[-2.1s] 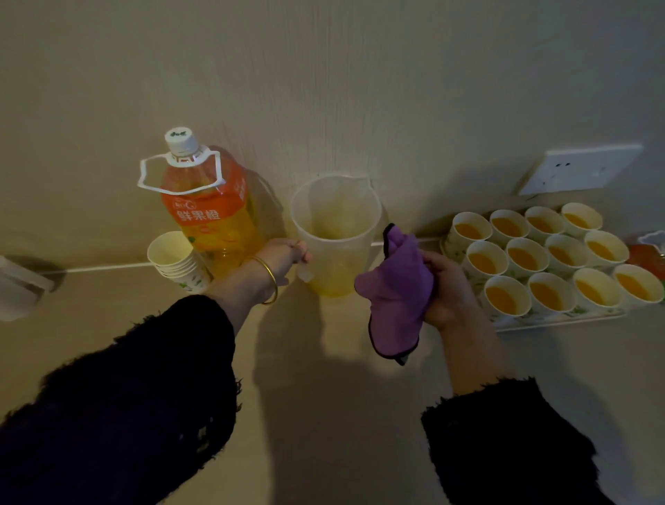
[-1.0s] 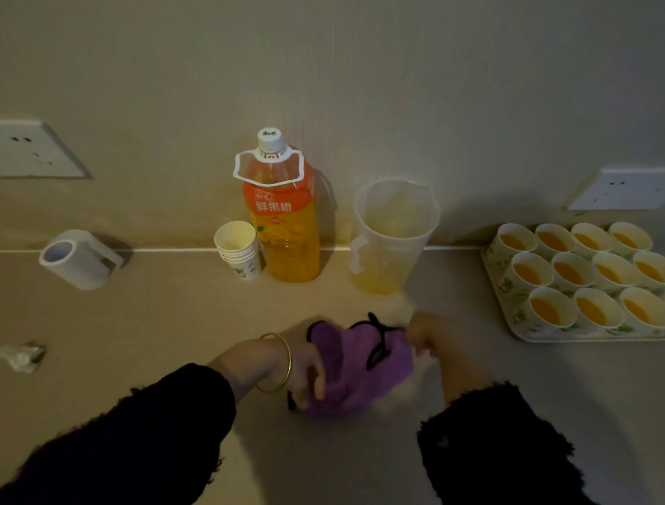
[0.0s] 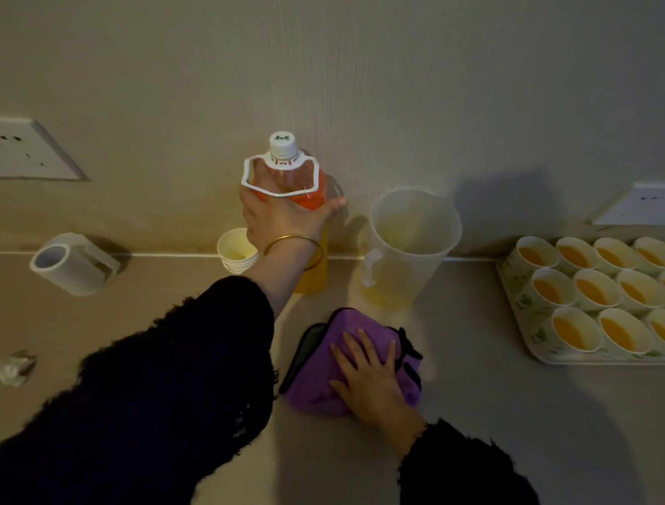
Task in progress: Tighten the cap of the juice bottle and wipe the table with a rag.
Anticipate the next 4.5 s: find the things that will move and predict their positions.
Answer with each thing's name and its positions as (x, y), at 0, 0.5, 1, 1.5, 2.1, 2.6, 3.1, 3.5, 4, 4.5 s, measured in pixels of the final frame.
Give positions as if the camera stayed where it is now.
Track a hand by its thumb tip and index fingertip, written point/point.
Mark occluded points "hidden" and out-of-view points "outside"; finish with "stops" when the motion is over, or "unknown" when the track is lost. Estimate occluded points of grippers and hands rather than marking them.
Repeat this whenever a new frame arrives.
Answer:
purple and grey rag: (348, 362) (344, 378) (305, 268) (319, 302) (360, 292) (320, 323) (341, 346) (330, 301) (296, 275) (336, 312)
orange juice bottle: (295, 217) (292, 254) (258, 287) (265, 318) (276, 320) (257, 266) (232, 281) (230, 279) (209, 269) (255, 259)
left hand: (343, 198)/(261, 161) (325, 232)/(271, 188) (282, 285)/(264, 190) (271, 320)/(274, 205) (278, 322)/(281, 164) (266, 256)/(230, 144) (245, 277)/(192, 175) (243, 275)/(182, 187) (221, 267)/(157, 182) (280, 248)/(211, 170)
right hand: (334, 387)/(342, 370) (340, 357)/(338, 349) (316, 204)/(297, 197) (275, 171)/(264, 194) (271, 174)/(257, 202) (315, 241)/(306, 260) (331, 343)/(342, 316) (304, 313)/(323, 290) (269, 289)/(268, 268) (303, 334)/(319, 307)

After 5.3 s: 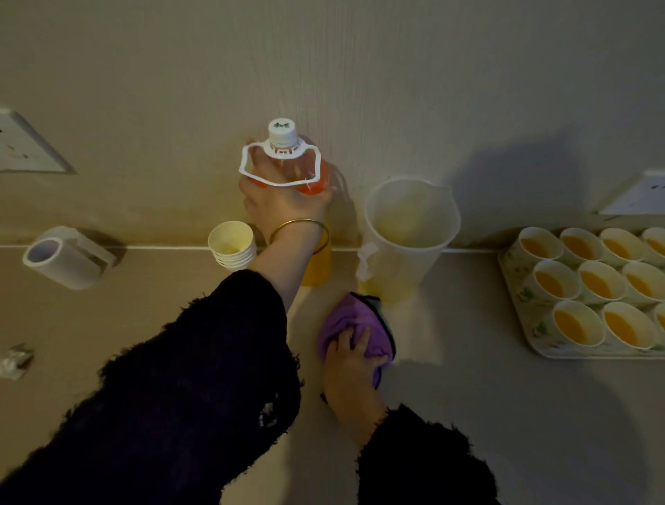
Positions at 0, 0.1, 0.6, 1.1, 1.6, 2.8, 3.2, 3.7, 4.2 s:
purple and grey rag: (356, 333) (356, 335) (315, 346) (303, 343) (255, 298) (254, 364) (249, 365) (237, 451) (313, 448)
stack of empty paper cups: (233, 246) (233, 246) (233, 246) (235, 245) (187, 231) (238, 247) stops
left hand: (335, 184)/(258, 143) (337, 186)/(254, 146) (260, 240)/(198, 220) (258, 256)/(212, 225) (214, 236)/(161, 208) (259, 261)/(220, 225) (241, 269)/(182, 240) (210, 325)/(190, 306) (255, 400)/(250, 372)
right hand: (336, 360)/(338, 337) (338, 361)/(339, 337) (301, 379)/(296, 351) (290, 373)/(284, 348) (240, 320)/(232, 291) (236, 390)/(220, 377) (233, 393)/(220, 361) outside/(180, 462) outside/(274, 471)

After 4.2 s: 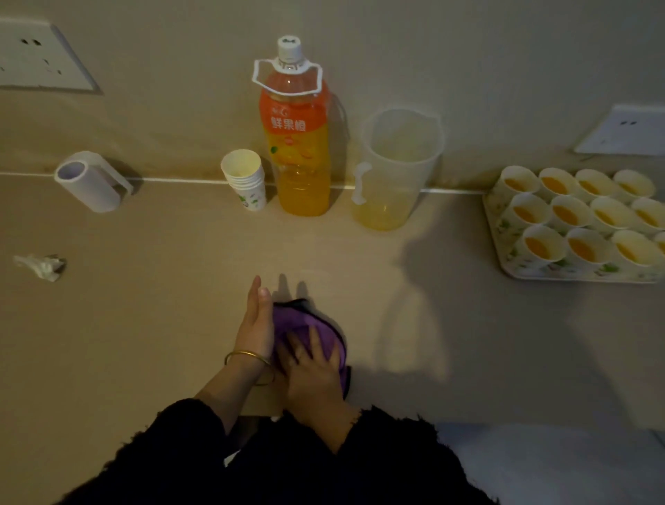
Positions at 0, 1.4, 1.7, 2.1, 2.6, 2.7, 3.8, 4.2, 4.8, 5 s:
purple and grey rag: (310, 342) (375, 287) (334, 296) (282, 289) (295, 278) (288, 273) (285, 242) (274, 249) (264, 246) (264, 229)
left hand: (263, 283)/(257, 272) (263, 274)/(268, 260) (241, 273)/(248, 262) (209, 253)/(238, 281) (271, 250)/(286, 254) (262, 238)/(277, 244) (265, 286)/(265, 239) (247, 167)/(293, 170) (243, 161)/(263, 170) (253, 160)/(263, 173)
right hand: (277, 383)/(277, 359) (353, 302)/(364, 268) (322, 315)/(314, 279) (299, 251)/(289, 246) (320, 237)/(300, 244) (305, 264)/(308, 263) (286, 155)/(272, 154) (361, 163)/(349, 175) (268, 226)/(269, 217) (276, 195)/(263, 197)

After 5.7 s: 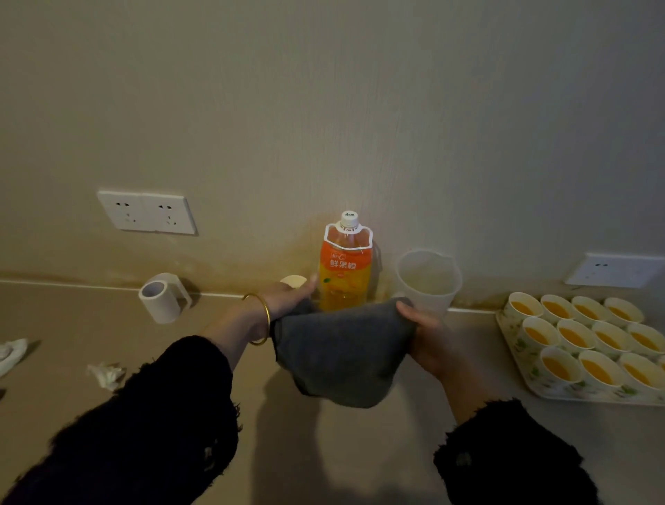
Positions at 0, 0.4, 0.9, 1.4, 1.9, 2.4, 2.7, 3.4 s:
purple and grey rag: (341, 351) (331, 344) (335, 317) (329, 308) (325, 332) (295, 350) (268, 344) (241, 305)
left hand: (320, 279)/(316, 309) (291, 335)/(294, 315) (306, 277)/(302, 288) (330, 287)/(336, 276) (308, 309)/(311, 302) (271, 344)/(270, 338) (257, 328)/(245, 330) (226, 301)/(208, 279)
right hand: (396, 303)/(381, 304) (389, 327)/(391, 301) (375, 271)/(376, 289) (356, 281)/(365, 268) (335, 303)/(327, 299) (311, 341)/(316, 325) (286, 316)/(287, 316) (264, 307)/(273, 305)

